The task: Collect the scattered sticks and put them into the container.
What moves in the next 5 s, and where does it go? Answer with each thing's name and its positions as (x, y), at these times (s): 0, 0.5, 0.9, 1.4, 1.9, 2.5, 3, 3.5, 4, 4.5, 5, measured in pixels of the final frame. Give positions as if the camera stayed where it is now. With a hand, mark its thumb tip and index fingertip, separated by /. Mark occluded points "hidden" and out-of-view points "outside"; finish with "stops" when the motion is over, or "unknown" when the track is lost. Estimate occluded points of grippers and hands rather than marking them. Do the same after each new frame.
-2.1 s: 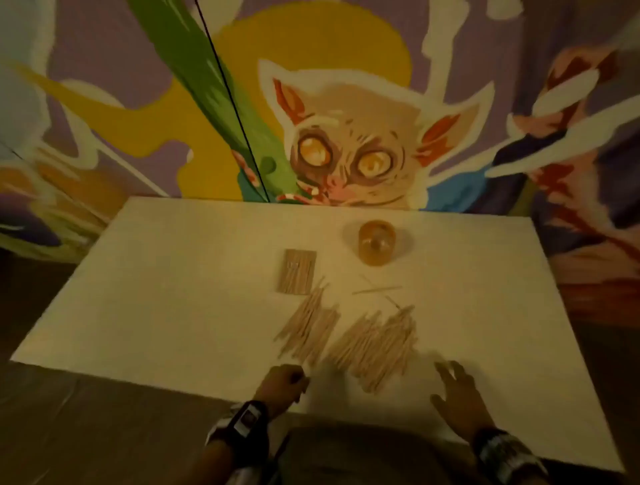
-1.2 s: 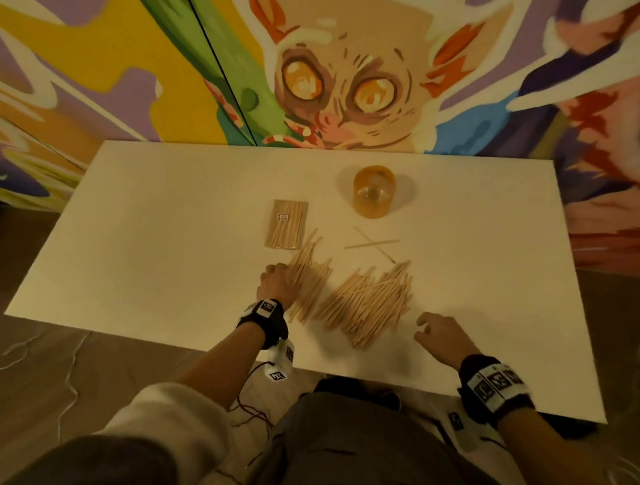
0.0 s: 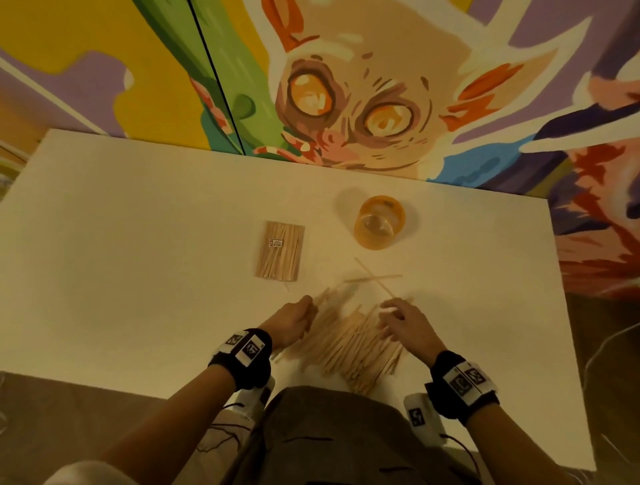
orange plastic cup: (379, 222) (379, 222) (379, 222) (379, 222) (379, 222) (379, 222) (379, 222) (379, 222) (379, 222) (379, 222) (344, 237)
bundle of wooden sticks: (318, 303) (339, 329) (343, 333) (342, 328) (344, 319) (352, 314) (368, 313) (360, 285) (380, 252) (398, 210) (344, 227)
left hand: (312, 313)/(309, 317) (341, 346)/(344, 324) (347, 347)/(353, 303) (331, 321)/(332, 323) (341, 310)/(336, 311) (353, 322)/(353, 305) (363, 321)/(369, 310) (356, 288)/(358, 280) (369, 254)/(369, 239) (362, 229)/(365, 225) (333, 248)/(333, 239)
right hand: (380, 312)/(377, 309) (343, 325)/(340, 337) (344, 334)/(340, 332) (361, 326)/(356, 328) (355, 308)/(354, 319) (375, 296)/(386, 314) (376, 293)/(386, 310) (384, 273)/(374, 278) (408, 245)/(401, 248) (421, 189)/(417, 200) (338, 223)/(348, 229)

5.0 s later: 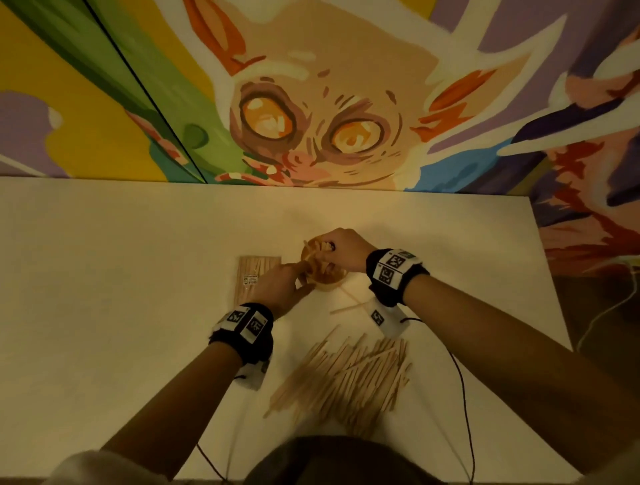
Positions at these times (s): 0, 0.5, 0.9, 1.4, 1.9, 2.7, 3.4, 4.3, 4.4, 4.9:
bundle of wooden sticks: hidden hidden (321, 375) (325, 376) (323, 370) (340, 365) (353, 415) (342, 391) (334, 391) (339, 387)
left hand: (314, 283)/(312, 272) (287, 352)/(283, 349) (331, 384)/(307, 357) (318, 380)/(309, 372) (308, 380)/(308, 380) (317, 384)/(319, 391) (349, 430)/(338, 424) (332, 409)/(332, 386) (336, 407)/(334, 379) (334, 392)/(335, 382)
right hand: (316, 256)/(327, 261) (407, 309)/(406, 315) (408, 404)/(428, 366) (411, 408)/(428, 370) (416, 408)/(431, 370) (400, 371)/(392, 364) (357, 402)/(352, 413) (372, 387)/(367, 385) (364, 387)/(359, 385) (352, 380)/(345, 376)

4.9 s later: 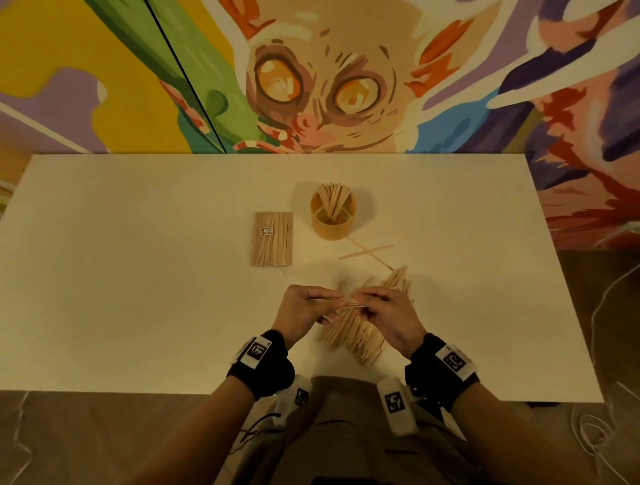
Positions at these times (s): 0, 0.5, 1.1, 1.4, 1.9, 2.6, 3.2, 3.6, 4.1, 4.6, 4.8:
bundle of wooden sticks: (345, 302) (344, 291) (340, 228) (347, 203) (338, 204) (342, 198) hidden hidden hidden hidden hidden
single wooden stick: (370, 254) (370, 254) (370, 254) (370, 254) (370, 254) (370, 254) (370, 254) (370, 254) (370, 254) (370, 254) (386, 263)
left hand: (341, 304)/(342, 298) (338, 295)/(338, 289) (319, 233)/(321, 230) (321, 216)/(322, 211) (321, 216)/(323, 216) (305, 206)/(305, 201) (334, 184)/(334, 186) (346, 214)/(351, 214) (324, 299)/(325, 300) (362, 256)/(369, 249) (367, 257)/(372, 258)
right hand: (356, 295)/(350, 296) (353, 284)/(348, 285) (362, 222)/(363, 220) (363, 185)/(363, 186) (347, 195)/(344, 197) (361, 177)/(356, 171) (383, 195)/(379, 198) (423, 298)/(422, 306) (426, 340)/(426, 357) (433, 338)/(429, 349) (433, 335)/(427, 348)

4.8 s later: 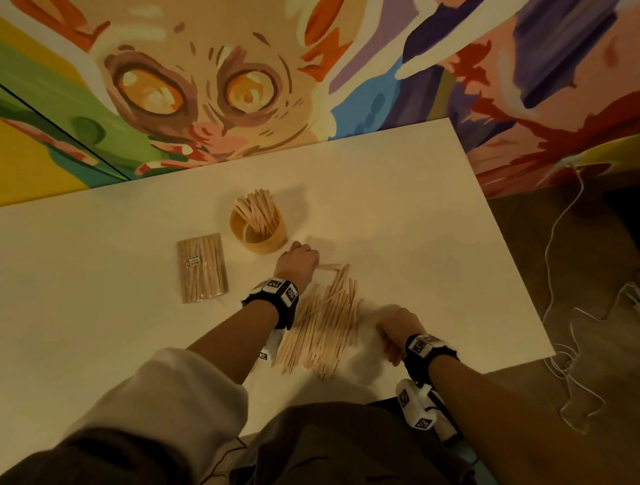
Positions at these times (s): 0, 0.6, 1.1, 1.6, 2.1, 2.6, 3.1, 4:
bundle of wooden sticks: hidden hidden hidden (307, 320) (290, 311) (310, 324) (297, 331) (293, 317)
single wooden stick: (311, 255) (297, 264) hidden hidden hidden hidden hidden hidden
left hand: (307, 264)/(314, 264) (292, 267)/(290, 269) (293, 318)/(284, 318) (305, 324)/(298, 321) (282, 321)/(282, 318) (308, 352)/(310, 361) (309, 342)/(291, 319) (279, 330)/(279, 324)
right hand: (385, 333)/(381, 349) (386, 335)/(382, 346) (386, 336)/(383, 350) (387, 335)/(382, 348) (384, 335)/(383, 350) (321, 292)/(319, 303) (287, 326)/(286, 316) (317, 312)/(314, 309)

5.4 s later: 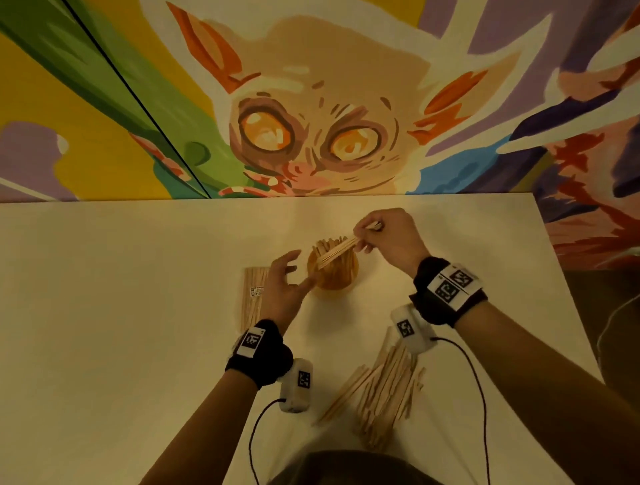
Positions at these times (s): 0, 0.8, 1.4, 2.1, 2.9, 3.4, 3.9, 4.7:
bundle of wooden sticks: (340, 250) (331, 261) hidden hidden hidden hidden hidden hidden
bundle of wooden sticks: hidden hidden hidden (397, 370) (364, 365) (371, 388) (359, 389) (351, 378)
pile of wooden sticks: (386, 390) (386, 390) (386, 390) (395, 397) (377, 408) stops
left hand: (318, 274)/(301, 253) (329, 284)/(301, 250) (326, 391)/(324, 389) (388, 391)/(376, 371) (346, 388)/(344, 385) (351, 408)/(352, 415) (358, 399)/(343, 409) (358, 392)/(346, 371)
right hand: (358, 233)/(357, 235) (319, 231)/(321, 216) (443, 408)/(448, 373) (424, 429)/(425, 400) (418, 399)/(413, 388) (392, 356)/(383, 376) (363, 376)/(360, 380) (345, 376)/(347, 382)

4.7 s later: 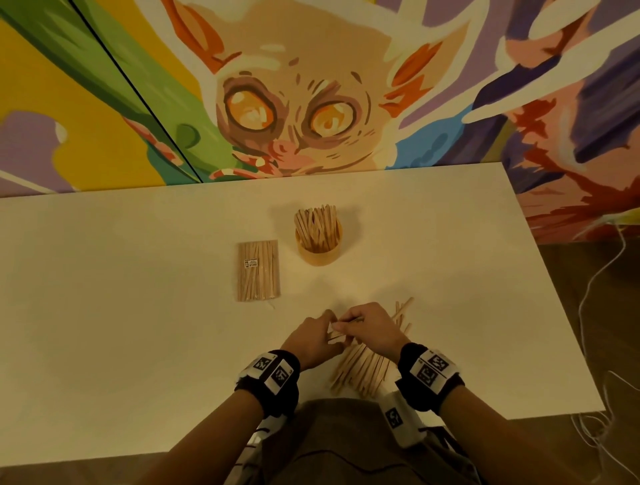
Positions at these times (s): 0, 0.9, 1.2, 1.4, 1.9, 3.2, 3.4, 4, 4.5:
bundle of wooden sticks: (340, 329) (341, 304) (333, 281) (328, 256) (324, 227) (319, 225) (319, 225) hidden hidden
pile of wooden sticks: (365, 365) (365, 365) (365, 365) (365, 365) (365, 365) (365, 365) (365, 365) (382, 347) (385, 350)
left hand: (347, 341)/(336, 325) (330, 304)/(331, 301) (326, 283)/(325, 279) (323, 260)/(321, 255) (316, 230)/(315, 228) (306, 265)/(309, 263) (319, 299)/(321, 298) (375, 351)/(359, 329) (366, 350)/(359, 341)
right hand: (333, 324)/(336, 331) (345, 286)/(342, 295) (338, 271)/(333, 275) (332, 247)/(330, 252) (333, 217)/(331, 217) (342, 214)/(342, 193) (374, 224)/(376, 218) (416, 379)/(412, 386) (418, 382)/(412, 389)

